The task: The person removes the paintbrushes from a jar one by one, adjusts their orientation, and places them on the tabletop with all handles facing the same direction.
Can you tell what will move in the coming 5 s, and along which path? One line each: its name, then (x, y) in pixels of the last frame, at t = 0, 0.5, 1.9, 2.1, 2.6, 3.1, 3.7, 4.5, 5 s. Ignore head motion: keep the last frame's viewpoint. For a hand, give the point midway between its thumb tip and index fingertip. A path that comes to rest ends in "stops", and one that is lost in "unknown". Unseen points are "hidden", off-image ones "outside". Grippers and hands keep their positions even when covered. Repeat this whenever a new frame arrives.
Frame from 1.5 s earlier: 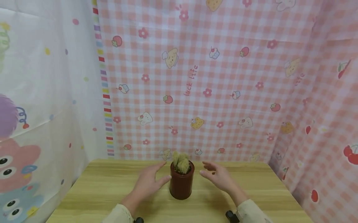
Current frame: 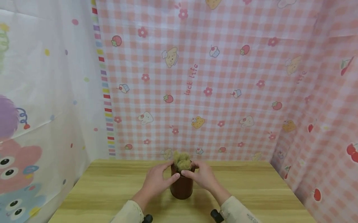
yellow-handled paintbrush: hidden hidden (210, 188) (205, 195) (205, 197) stops
right hand: (184, 169) (183, 166) (210, 173) (205, 180) (203, 182) (203, 180) (205, 175) (184, 164) (182, 164)

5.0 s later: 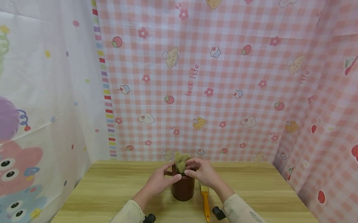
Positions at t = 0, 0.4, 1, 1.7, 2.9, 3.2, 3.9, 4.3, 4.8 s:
right hand: (183, 165) (182, 166) (179, 167) (179, 168) (178, 164) (177, 169) (182, 155) (181, 157) (182, 160)

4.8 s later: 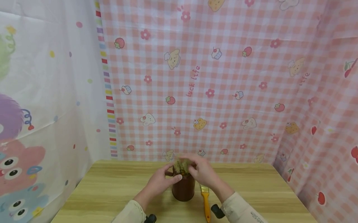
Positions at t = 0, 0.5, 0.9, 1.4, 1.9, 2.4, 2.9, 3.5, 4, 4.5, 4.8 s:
narrow yellow-handled paintbrush: hidden hidden hidden hidden (189, 166) (213, 158) (221, 200) (214, 200) stops
right hand: (182, 160) (179, 165) (180, 160) (183, 154) (183, 153) (216, 134) (214, 171) (210, 174) (212, 174) (211, 174) (208, 170)

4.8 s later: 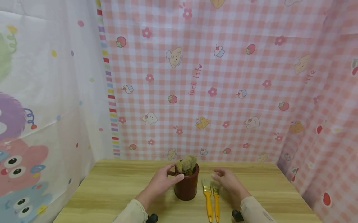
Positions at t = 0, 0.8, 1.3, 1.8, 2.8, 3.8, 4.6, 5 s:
wide yellow-handled paintbrush: hidden hidden hidden (188, 166) (197, 155) (232, 182) (228, 196) (227, 198)
right hand: (210, 169) (190, 160) (186, 158) (184, 164) (199, 138) (229, 159) (222, 174) (222, 177)

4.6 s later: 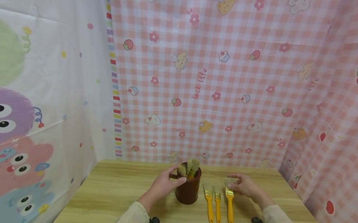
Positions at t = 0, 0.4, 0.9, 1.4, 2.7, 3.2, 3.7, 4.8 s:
right hand: (224, 178) (224, 181) (223, 183) (223, 183) (223, 182) (224, 180) (217, 171) (191, 160)

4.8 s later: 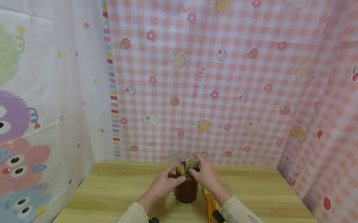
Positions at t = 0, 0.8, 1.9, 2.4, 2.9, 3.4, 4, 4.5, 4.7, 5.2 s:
wide yellow-handled paintbrush: (193, 166) (192, 166) (206, 157) (220, 160) (232, 172) (239, 194) (239, 202) stops
right hand: (190, 160) (192, 156) (213, 142) (226, 145) (235, 155) (234, 172) (234, 181) stops

